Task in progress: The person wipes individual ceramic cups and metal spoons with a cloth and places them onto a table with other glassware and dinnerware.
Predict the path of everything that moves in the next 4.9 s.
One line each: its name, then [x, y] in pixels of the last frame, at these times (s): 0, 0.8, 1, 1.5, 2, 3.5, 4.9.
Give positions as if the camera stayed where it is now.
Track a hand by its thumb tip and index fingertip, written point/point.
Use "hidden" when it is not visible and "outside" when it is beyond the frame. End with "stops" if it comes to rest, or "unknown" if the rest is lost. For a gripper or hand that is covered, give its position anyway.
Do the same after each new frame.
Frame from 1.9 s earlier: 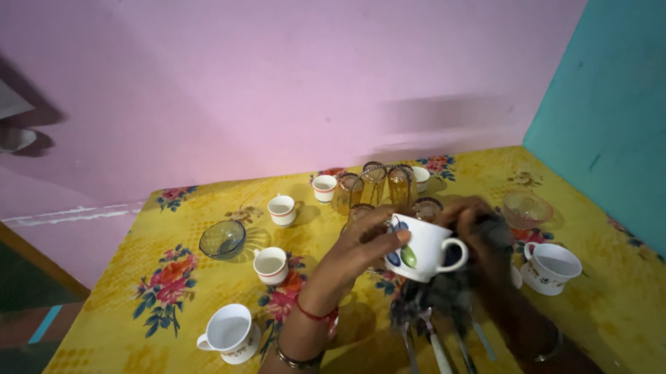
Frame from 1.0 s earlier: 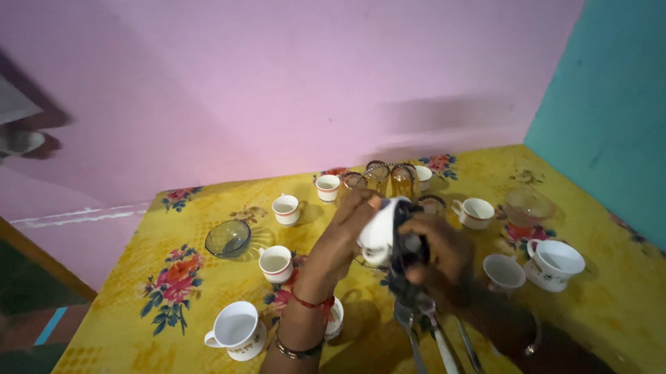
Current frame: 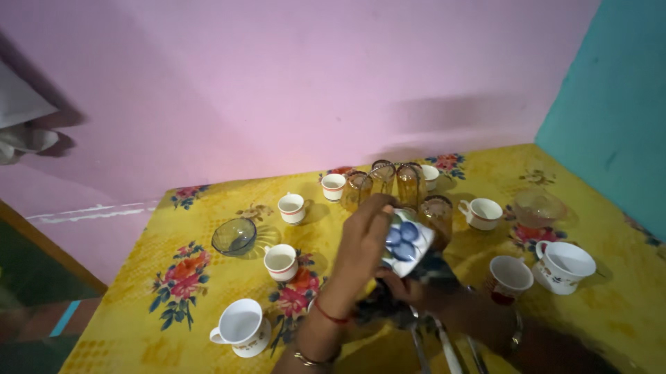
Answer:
white cup with blue fruit pattern: [404, 243] [398, 251] [397, 243] [408, 265] [390, 218] [384, 226] [396, 228]
dark checkered cloth: [408, 289] [399, 297] [427, 267] [446, 253] [402, 263] [394, 303] [411, 275]
left hand: [384, 211]/[394, 206] [378, 209]/[387, 212] [375, 206]/[383, 204] [404, 259]/[395, 254] [378, 221]/[381, 218] [360, 198]/[376, 193] [375, 216]/[376, 225]
right hand: [390, 265]/[392, 251] [376, 270]/[378, 257] [378, 274]/[376, 254] [430, 198]/[417, 209] [381, 243]/[385, 194] [364, 259]/[371, 223] [390, 249]/[387, 212]

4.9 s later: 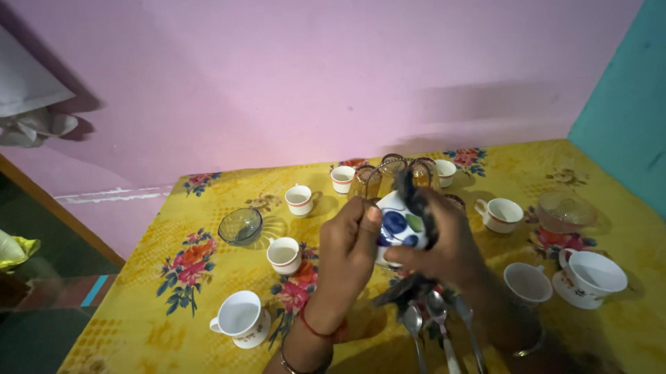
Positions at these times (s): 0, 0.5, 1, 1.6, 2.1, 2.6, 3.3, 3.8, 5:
white cup with blue fruit pattern: [401, 228] [395, 241] [404, 230] [387, 242] [404, 263] [409, 219] [400, 221] [402, 224] [390, 225]
dark checkered cloth: [414, 278] [428, 312] [415, 279] [419, 274] [442, 303] [418, 285] [448, 292] [446, 288] [421, 291]
left hand: [378, 214]/[378, 224] [391, 253]/[384, 252] [377, 214]/[388, 224] [389, 219]/[409, 209] [401, 257]/[410, 225] [384, 213]/[390, 209] [399, 245]/[392, 230] [397, 236]/[407, 234] [381, 212]/[378, 242]
right hand: [393, 250]/[392, 210] [391, 275]/[393, 204] [431, 208]/[410, 192] [388, 311]/[384, 265] [426, 260]/[421, 254] [451, 228]/[442, 191] [393, 267]/[402, 183] [399, 269]/[400, 174] [412, 233]/[407, 217]

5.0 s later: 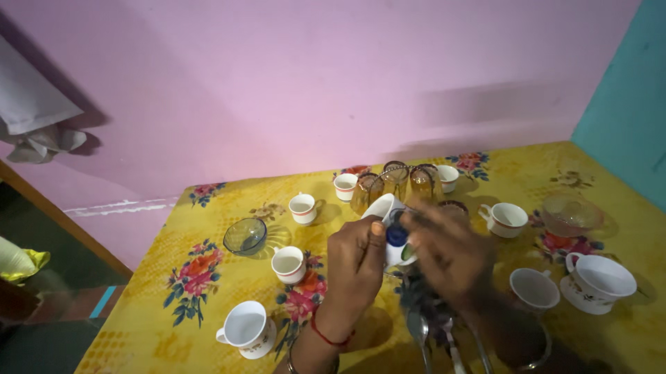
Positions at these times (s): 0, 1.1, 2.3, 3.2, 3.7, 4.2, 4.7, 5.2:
white cup with blue fruit pattern: [392, 231] [389, 232] [407, 233] [388, 253] [404, 239] [387, 242] [398, 238] [398, 231]
dark checkered cloth: [425, 296] [432, 288] [455, 313] [439, 305] [459, 302] [435, 317] [454, 275] [438, 316]
left hand: [382, 219]/[381, 248] [354, 209]/[372, 242] [396, 242]/[392, 244] [378, 256]/[386, 252] [389, 238]/[384, 197] [372, 221]/[376, 208] [399, 236]/[383, 232] [382, 213]/[386, 209]
right hand: [414, 238]/[409, 223] [407, 236]/[413, 240] [398, 269]/[393, 198] [404, 240]/[396, 209] [435, 211]/[420, 226] [386, 277]/[385, 260] [469, 205]/[450, 210] [407, 241]/[402, 233]

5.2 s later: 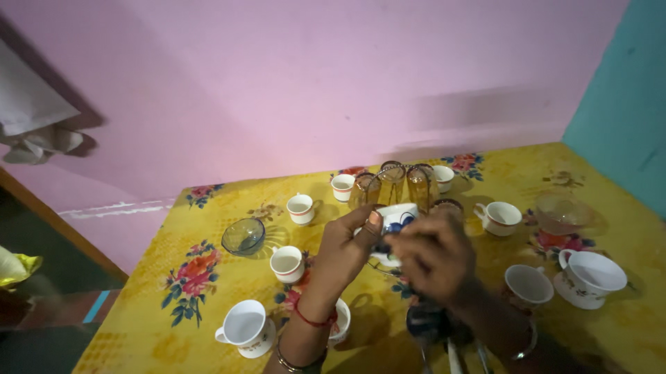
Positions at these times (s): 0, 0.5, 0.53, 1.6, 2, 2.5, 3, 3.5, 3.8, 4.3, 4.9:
white cup with blue fruit pattern: [393, 232] [391, 224] [391, 219] [402, 219] [409, 218] [419, 227] [422, 244] [398, 228] [385, 233] [400, 247] [396, 220]
dark checkered cloth: [433, 314] [432, 300] [430, 299] [430, 282] [430, 276] [453, 249] [438, 293] [425, 317] [407, 315] [465, 268] [405, 294]
left hand: [378, 215]/[381, 211] [380, 213]/[383, 216] [381, 213]/[383, 215] [378, 212]/[388, 227] [385, 219]/[398, 224] [408, 253]/[409, 243] [388, 245]/[402, 243] [394, 219]/[396, 203] [372, 205]/[385, 194] [383, 212]/[396, 209] [372, 217]/[381, 198]
right hand: [402, 241]/[397, 233] [404, 229]/[407, 222] [396, 240]/[402, 234] [425, 212]/[422, 201] [429, 224]/[427, 183] [411, 266]/[412, 186] [464, 204]/[430, 197] [413, 238]/[403, 227] [386, 262]/[384, 244] [507, 188]/[473, 196] [389, 256]/[395, 227]

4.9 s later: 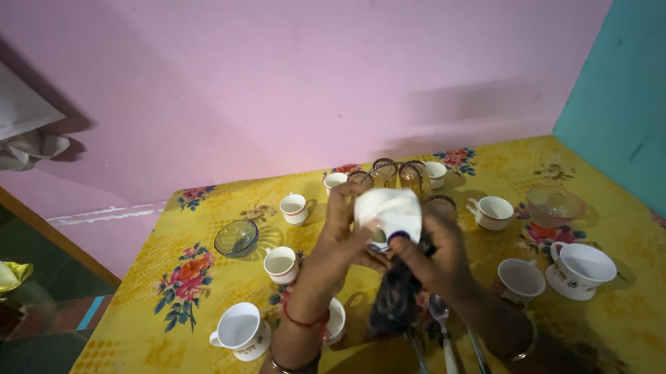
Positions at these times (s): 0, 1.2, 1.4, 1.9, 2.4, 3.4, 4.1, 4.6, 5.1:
white cup with blue fruit pattern: [389, 217] [390, 236] [396, 236] [396, 252] [373, 241] [387, 231] [398, 217] [403, 240] [397, 233]
dark checkered cloth: [400, 291] [420, 314] [415, 305] [425, 305] [415, 322] [412, 314] [423, 317] [414, 306] [420, 300]
left hand: [364, 215]/[373, 195] [388, 243]/[381, 241] [388, 250]/[378, 242] [376, 224]/[391, 220] [356, 207]/[375, 205] [376, 212]/[387, 213] [391, 227]/[388, 219] [379, 220]/[391, 230] [391, 219]/[391, 202]
right hand: [383, 254]/[388, 225] [382, 262]/[387, 208] [383, 274]/[382, 207] [412, 219]/[397, 218] [382, 298]/[374, 255] [405, 242]/[407, 239] [386, 252]/[410, 185] [436, 241]/[412, 201] [425, 209]/[408, 222]

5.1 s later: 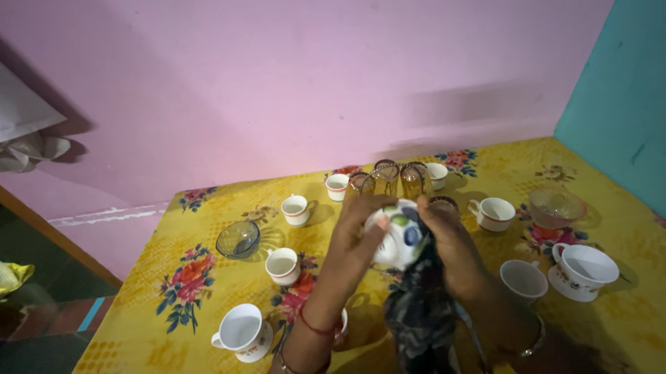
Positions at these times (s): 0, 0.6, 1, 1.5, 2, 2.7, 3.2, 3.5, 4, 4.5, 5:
white cup with blue fruit pattern: [395, 235] [410, 245] [397, 226] [401, 229] [395, 217] [407, 237] [431, 252] [421, 254] [426, 292] [423, 263] [411, 251]
dark checkered cloth: [419, 301] [413, 315] [422, 315] [421, 306] [428, 291] [430, 319] [441, 321] [442, 322] [435, 336] [438, 316] [437, 314]
left hand: [390, 221]/[390, 204] [397, 237]/[401, 213] [386, 219]/[395, 208] [410, 237]/[396, 214] [412, 240]/[382, 212] [400, 237]/[405, 223] [415, 267]/[419, 246] [414, 267]/[413, 252] [410, 297]/[411, 278] [402, 252]/[409, 252] [392, 218]/[393, 235]
right hand: [423, 211]/[406, 224] [436, 220]/[422, 223] [419, 228]/[412, 206] [419, 215]/[400, 195] [429, 208]/[432, 195] [453, 217]/[417, 203] [451, 196]/[432, 205] [421, 220]/[417, 215] [410, 246]/[405, 240] [442, 196]/[411, 196] [454, 201]/[438, 202]

